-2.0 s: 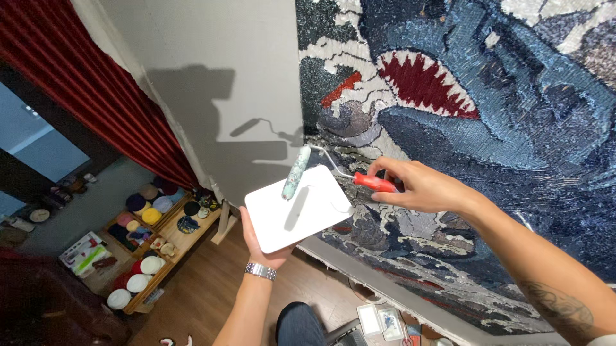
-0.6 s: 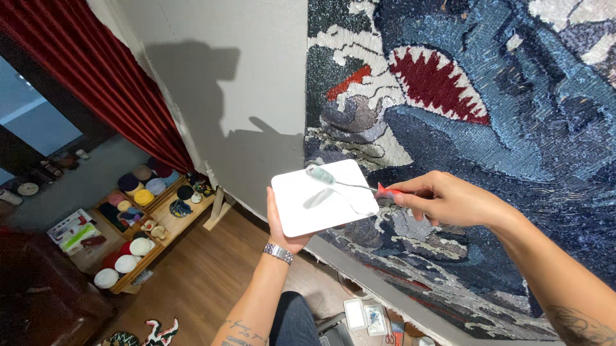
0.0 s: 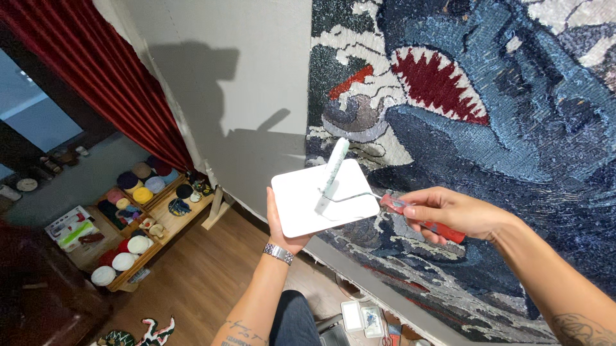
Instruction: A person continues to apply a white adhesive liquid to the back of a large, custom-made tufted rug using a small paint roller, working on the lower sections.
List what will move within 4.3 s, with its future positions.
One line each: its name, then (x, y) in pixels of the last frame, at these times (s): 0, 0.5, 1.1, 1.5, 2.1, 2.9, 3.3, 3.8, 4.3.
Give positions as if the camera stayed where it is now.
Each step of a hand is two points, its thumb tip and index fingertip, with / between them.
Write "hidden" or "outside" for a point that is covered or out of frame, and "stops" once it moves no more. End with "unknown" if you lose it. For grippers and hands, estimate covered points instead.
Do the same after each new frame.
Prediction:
small paint roller with red handle: (383, 200) (382, 202) (410, 197) (435, 188) (425, 191) (387, 172) (376, 168) (366, 154) (347, 138)
white rectangular tray: (324, 198) (324, 195) (349, 191) (356, 205) (341, 212) (326, 221) (319, 221) (309, 224) (303, 228)
left hand: (266, 180)/(309, 176) (268, 182)/(304, 174) (297, 177)/(332, 175) (308, 194)/(340, 193) (292, 199)/(327, 199) (277, 208)/(312, 206) (267, 208)/(303, 206) (259, 218)/(290, 211) (253, 224)/(283, 214)
right hand: (403, 212)/(389, 218) (398, 206)/(385, 216) (422, 216)/(418, 201) (446, 210)/(448, 193) (435, 212)/(435, 196) (394, 189)/(393, 172) (384, 187)/(382, 169) (376, 172)/(373, 154) (354, 151)/(353, 139)

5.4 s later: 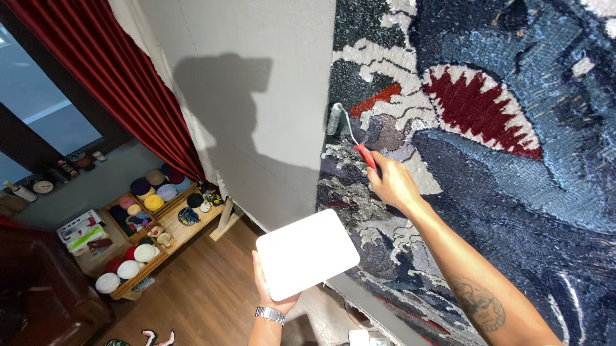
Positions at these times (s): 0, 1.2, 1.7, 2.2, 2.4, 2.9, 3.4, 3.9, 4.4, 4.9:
small paint roller with red handle: (359, 148) (351, 169) (352, 184) (353, 188) (349, 170) (350, 181) (352, 188) (349, 168) (349, 146) (368, 170)
white rectangular tray: (307, 255) (289, 250) (269, 259) (267, 257) (270, 258) (272, 214) (280, 210) (278, 212) (277, 215) (278, 219)
left hand: (254, 251)/(287, 237) (236, 246)/(270, 237) (215, 256)/(249, 242) (267, 279)/(220, 264) (231, 276)/(218, 257) (227, 214)/(257, 199) (238, 208)/(265, 195) (239, 209)/(264, 196) (237, 210)/(264, 197) (238, 212)/(266, 201)
right hand: (372, 170)/(373, 170) (350, 186)/(350, 193) (347, 194)/(339, 204) (348, 199)/(342, 207) (343, 181)/(336, 185) (343, 192)/(336, 193) (346, 198)/(340, 203) (342, 178)/(336, 187) (345, 157)/(343, 171) (366, 182)/(366, 188)

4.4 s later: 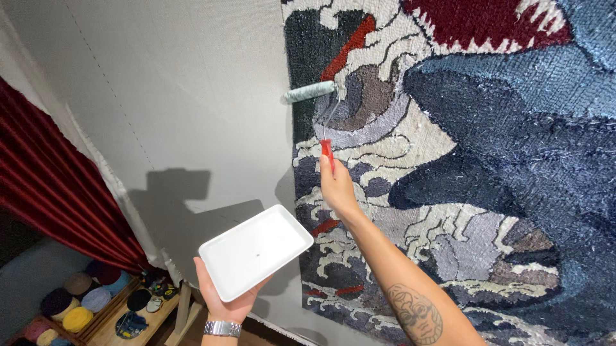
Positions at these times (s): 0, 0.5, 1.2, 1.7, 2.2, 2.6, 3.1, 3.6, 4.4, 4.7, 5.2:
small paint roller with red handle: (325, 143) (355, 165) (354, 127) (335, 119) (342, 121) (333, 125) (340, 125) (368, 138) (391, 148) (401, 169) (398, 179)
white rectangular tray: (255, 253) (258, 260) (277, 248) (278, 251) (276, 253) (275, 252) (271, 254) (289, 245) (313, 247) stops
left hand: (195, 258)/(232, 235) (198, 264)/(235, 242) (216, 250)/(257, 231) (218, 252)/(259, 232) (216, 254)/(258, 234) (215, 255)/(256, 234) (212, 255)/(252, 235) (229, 244)/(271, 224) (255, 242)/(297, 227) (252, 240)/(294, 224) (254, 242)/(295, 229)
right hand: (325, 157)/(325, 176) (357, 177)/(358, 188) (359, 135)/(367, 141) (346, 126)/(364, 144) (351, 128)/(363, 135) (343, 134)/(356, 147) (348, 133)/(355, 132) (378, 149)/(393, 163) (397, 163)/(410, 187) (404, 183)/(415, 209) (397, 192)/(403, 216)

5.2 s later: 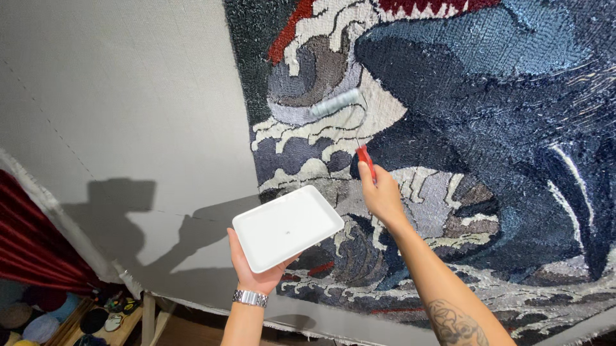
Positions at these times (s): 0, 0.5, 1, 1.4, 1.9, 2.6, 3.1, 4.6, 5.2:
small paint roller with red handle: (362, 152) (368, 149) (379, 167) (402, 174) (385, 126) (392, 152) (385, 182) (438, 118) (441, 123)
white rectangular tray: (287, 229) (288, 228) (294, 229) (295, 228) (299, 228) (297, 232) (295, 234) (312, 234) (324, 238)
left hand: (228, 230)/(268, 212) (229, 231)/(268, 212) (235, 229)/(273, 212) (237, 228)/(274, 210) (241, 228)/(278, 211) (240, 230)/(276, 215) (239, 233)/(274, 215) (256, 229)/(295, 215) (267, 229)/(307, 218)
right hand: (362, 164)/(370, 186) (370, 162)/(378, 185) (381, 178)/(384, 200) (404, 188)/(407, 209) (387, 139)/(395, 164) (387, 165)/(385, 187) (382, 194)/(378, 214) (444, 132)/(466, 145) (448, 139)/(472, 151)

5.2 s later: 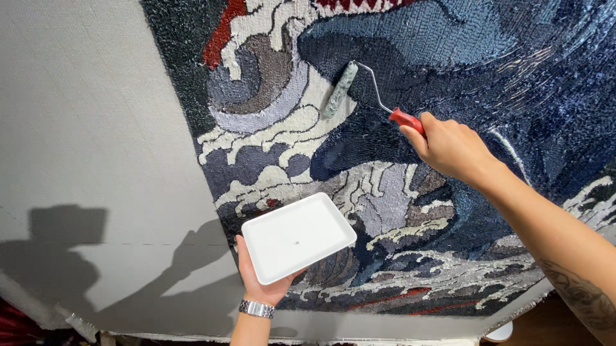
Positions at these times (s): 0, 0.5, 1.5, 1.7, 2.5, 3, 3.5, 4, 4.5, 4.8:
small paint roller with red handle: (396, 114) (404, 119) (377, 133) (374, 133) (353, 135) (395, 146) (361, 134) (354, 133) (404, 132) (403, 125)
white rectangular tray: (297, 238) (305, 236) (310, 212) (308, 217) (315, 217) (315, 228) (305, 245) (291, 243) (294, 231) (298, 231)
left hand: (238, 237)/(278, 221) (245, 236)/(285, 218) (240, 213)/(276, 193) (239, 219)/(275, 198) (252, 215)/(286, 197) (253, 221)/(292, 207) (248, 233)/(287, 220) (240, 232)/(271, 217) (243, 215)/(282, 207) (244, 215)/(287, 209)
right hand: (404, 128)/(426, 138) (413, 132)/(435, 139) (389, 141)/(411, 144) (387, 142)/(408, 144) (367, 144)/(387, 147) (407, 157)/(430, 158) (392, 154)/(364, 133) (378, 150)/(355, 131) (431, 144)/(410, 129) (430, 134)/(412, 122)

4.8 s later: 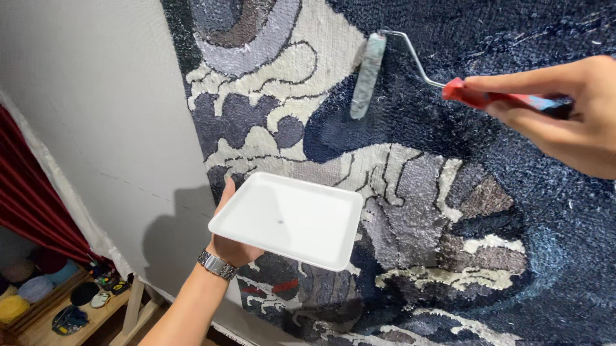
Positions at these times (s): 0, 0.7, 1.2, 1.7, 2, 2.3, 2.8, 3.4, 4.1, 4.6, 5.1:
small paint roller with red handle: (451, 89) (434, 123) (339, 71) (376, 135) (351, 70) (392, 151) (360, 80) (377, 234) (374, 247) (385, 250) (405, 263)
white rectangular tray: (288, 220) (277, 225) (278, 222) (272, 212) (258, 213) (259, 210) (258, 226) (274, 250) (268, 271) (273, 284) (295, 302)
left hand: (228, 180)/(281, 189) (214, 192)/(274, 194) (212, 184)/(263, 196) (211, 179)/(257, 190) (194, 180)/(240, 189) (195, 180)/(238, 187) (192, 191)/(241, 201) (208, 215)/(259, 222) (200, 227)/(253, 237) (196, 273)/(228, 217) outside/(246, 231)
right hand: (497, 106)/(467, 85) (459, 159)/(435, 116) (355, 105)/(341, 69) (377, 172)/(378, 131) (361, 107)/(359, 72) (389, 188)/(393, 149) (363, 114)/(366, 73) (361, 256)/(357, 282) (335, 281)/(353, 296) (353, 295)/(369, 303) (371, 309)/(389, 317)

